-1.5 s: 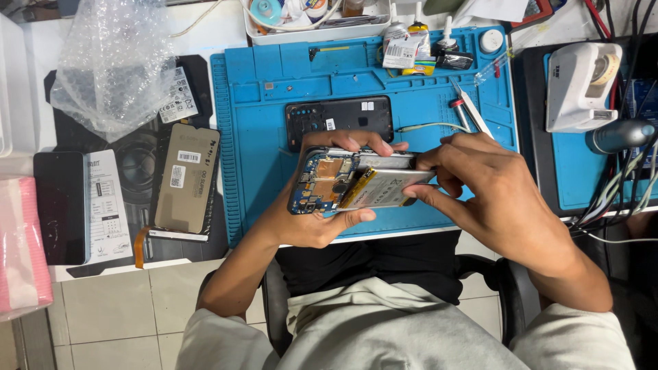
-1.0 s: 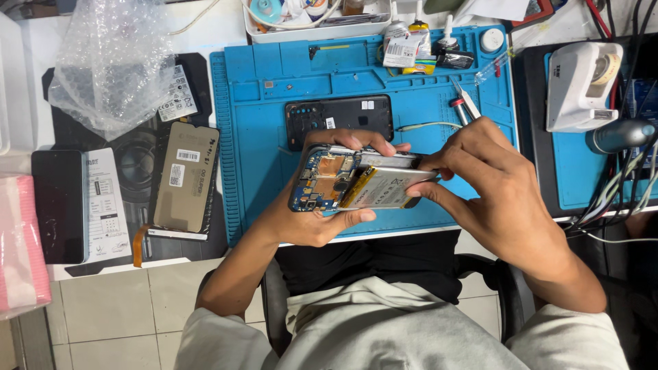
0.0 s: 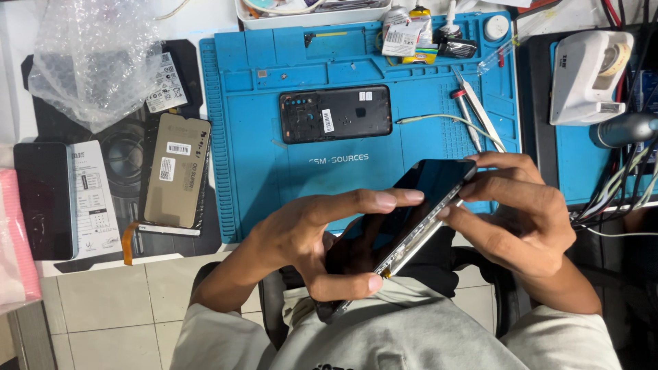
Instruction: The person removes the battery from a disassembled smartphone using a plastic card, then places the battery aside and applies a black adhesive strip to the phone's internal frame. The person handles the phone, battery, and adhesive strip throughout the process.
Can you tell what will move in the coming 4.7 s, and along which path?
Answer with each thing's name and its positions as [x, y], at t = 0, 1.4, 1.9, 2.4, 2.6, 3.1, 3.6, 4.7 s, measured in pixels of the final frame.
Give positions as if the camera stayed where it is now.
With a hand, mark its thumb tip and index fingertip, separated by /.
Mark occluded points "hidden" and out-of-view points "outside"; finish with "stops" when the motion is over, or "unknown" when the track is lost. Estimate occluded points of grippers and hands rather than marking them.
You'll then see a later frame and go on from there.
opened smartphone with battery: [396, 234] [398, 237] [406, 246] [410, 238] [392, 205] [389, 172] [384, 206] [375, 202]
left hand: [370, 276]/[391, 199] [381, 281]/[383, 213] [393, 287]/[381, 303] [365, 270]/[393, 200] [403, 231]/[365, 191] [360, 201]/[381, 130] [334, 179]/[391, 139] [380, 212]/[378, 133]
right hand: [435, 223]/[442, 210] [423, 229]/[441, 228] [433, 242]/[445, 237] [431, 227]/[454, 225] [430, 209]/[458, 195] [488, 155]/[492, 150] [427, 190]/[425, 156] [407, 210]/[415, 186]

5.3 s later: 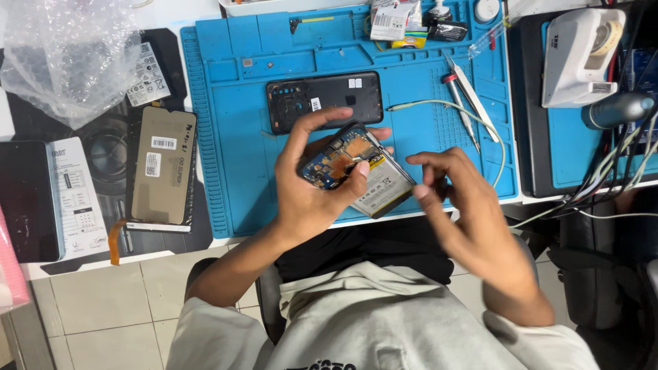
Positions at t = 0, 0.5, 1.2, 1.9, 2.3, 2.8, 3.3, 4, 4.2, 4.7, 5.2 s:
opened smartphone with battery: [357, 171] [349, 167] [348, 175] [346, 185] [350, 191] [363, 209] [374, 205] [365, 202] [363, 198] [358, 189] [357, 201]
left hand: [366, 164]/[347, 111] [369, 167]/[359, 141] [368, 171]/[355, 151] [372, 179]/[367, 159] [374, 192]/[374, 173] [380, 230]/[384, 223] [382, 237]/[383, 230] [377, 219]/[379, 190] [385, 212]/[392, 189] [369, 189]/[378, 179] [371, 206]/[381, 195]
right hand: [417, 194]/[412, 162] [424, 171]/[425, 158] [401, 171]/[412, 166] [399, 172]/[410, 167] [404, 189]/[406, 180] [411, 219]/[418, 205] [424, 212]/[433, 204] [418, 174]/[409, 153] [463, 201]/[471, 178] outside/[535, 355] [380, 30]/[379, 10]

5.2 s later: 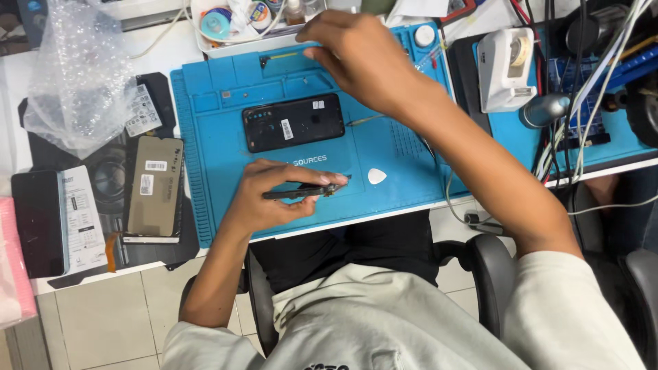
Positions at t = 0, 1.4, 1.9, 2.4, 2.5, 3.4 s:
white plastic card with logo: hidden hidden hidden [282, 3] [286, 4] [296, 21]
left hand: [320, 195]/[324, 182] [320, 180]/[325, 165] [319, 183]/[324, 165] stops
right hand: [307, 51]/[302, 36] [316, 24]/[319, 18] [315, 21]/[306, 10] [326, 15]/outside [321, 18]/[300, 6] [318, 18]/[313, 12]

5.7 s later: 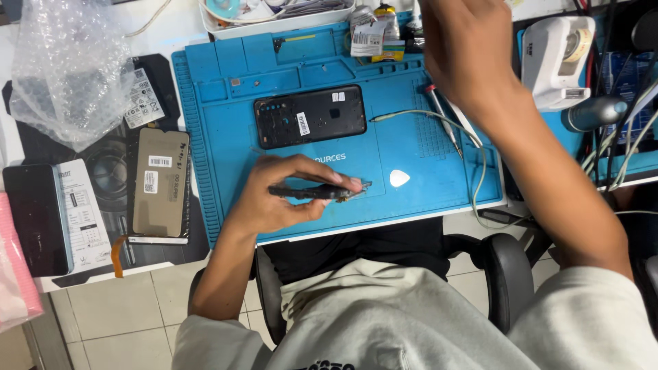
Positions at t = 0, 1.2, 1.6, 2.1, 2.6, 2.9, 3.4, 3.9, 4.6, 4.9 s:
opened smartphone with battery: [317, 191] [324, 191] [327, 191] [336, 190] [336, 189] [339, 190] [345, 187] [341, 189] [345, 195] [343, 199]
white plastic card with logo: hidden [378, 219] [381, 211] [387, 203] [386, 202] [392, 200] [394, 198] [395, 201] [399, 206] [400, 206]
left hand: [334, 198]/[336, 181] [343, 214]/[348, 189] [340, 206]/[350, 183] [351, 199]/[351, 171] [354, 202]/[353, 164] [350, 200]/[352, 166] [345, 209]/[326, 166] [338, 216]/[317, 185] [336, 228]/[324, 197] [340, 231]/[326, 202]

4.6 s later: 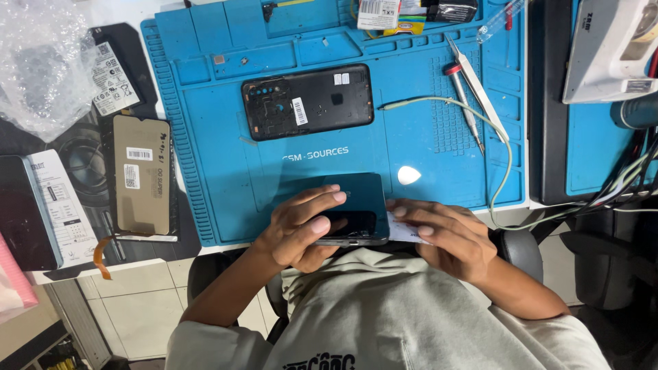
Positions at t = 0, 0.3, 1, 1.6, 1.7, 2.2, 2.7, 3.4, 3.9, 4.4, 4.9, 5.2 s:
opened smartphone with battery: [347, 211] [345, 213] [342, 215] [344, 217] [342, 217] [342, 218] [341, 218] [336, 215] [335, 213] [330, 211] stops
white plastic card with logo: [409, 229] [410, 226] [415, 241] [409, 230] [409, 232] [401, 226] [397, 228] [398, 218] [395, 209] [396, 215] [399, 217] [458, 204]
left hand: [336, 245]/[322, 219] [340, 244]/[324, 224] [324, 241]/[317, 226] [328, 244]/[324, 229] [326, 244]/[321, 229] [321, 242]/[323, 231] [322, 241]/[320, 232] [317, 234]/[310, 226] [321, 227]/[307, 221] [322, 224]/[295, 208] [327, 216]/[290, 210] [327, 217]/[291, 209]
right hand: [405, 234]/[424, 221] [418, 214]/[425, 214] [416, 256]/[436, 236] [405, 231]/[422, 220] [408, 235]/[427, 224] [388, 227]/[400, 215] [393, 226]/[402, 216] [394, 217]/[403, 206] [398, 206]/[402, 199] [391, 211]/[402, 203] [398, 224]/[409, 209] [449, 204]/[477, 189]

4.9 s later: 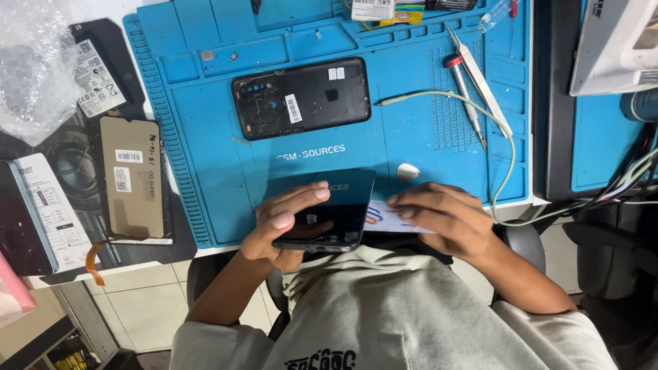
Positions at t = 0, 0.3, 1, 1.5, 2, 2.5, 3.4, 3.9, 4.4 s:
white plastic card with logo: [399, 218] [461, 205] [390, 216] [394, 210] [393, 209] [391, 212] [395, 206] [469, 208] hidden
left hand: [325, 216]/[286, 214] [325, 217]/[286, 212] [308, 226]/[295, 217] [318, 237]/[302, 227] [319, 243]/[293, 223] [315, 247]/[291, 223] [321, 227]/[286, 222] [317, 220]/[279, 218] [316, 227]/[279, 218]
right hand: [398, 224]/[410, 210] [452, 206]/[481, 190] [394, 211]/[397, 202] [396, 205]/[402, 196] [395, 205]/[405, 198] [391, 208]/[402, 200] [399, 204]/[404, 193] [467, 215]/[500, 194] outside

